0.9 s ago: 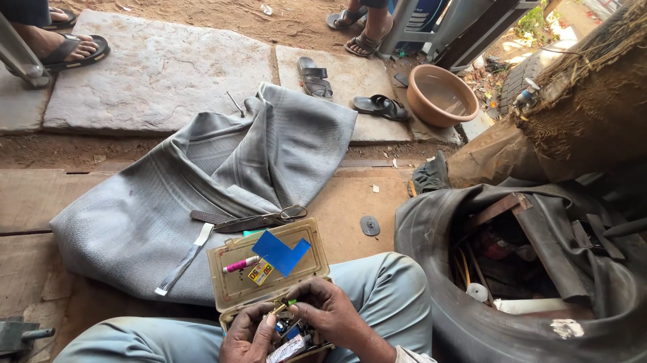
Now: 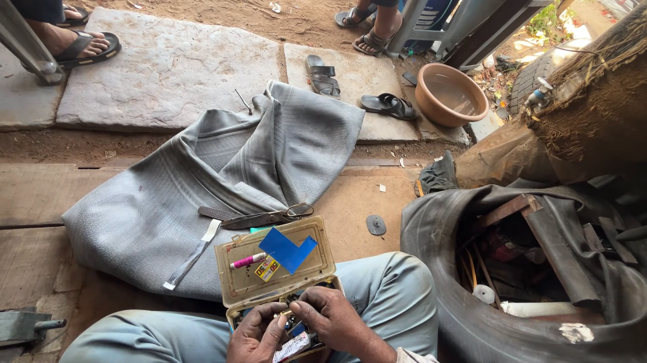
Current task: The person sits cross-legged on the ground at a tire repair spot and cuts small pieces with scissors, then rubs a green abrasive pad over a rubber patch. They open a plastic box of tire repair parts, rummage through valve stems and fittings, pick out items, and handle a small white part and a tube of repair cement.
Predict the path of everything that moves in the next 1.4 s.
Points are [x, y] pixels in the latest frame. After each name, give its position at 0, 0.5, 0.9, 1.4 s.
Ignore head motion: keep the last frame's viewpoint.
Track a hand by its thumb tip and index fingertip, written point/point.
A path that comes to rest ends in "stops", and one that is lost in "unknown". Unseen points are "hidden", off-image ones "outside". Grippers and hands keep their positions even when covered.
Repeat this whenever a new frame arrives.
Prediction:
right hand: [294, 305]/[306, 314] [293, 317]/[293, 310] [293, 308]/[297, 314] [291, 314]/[298, 315]

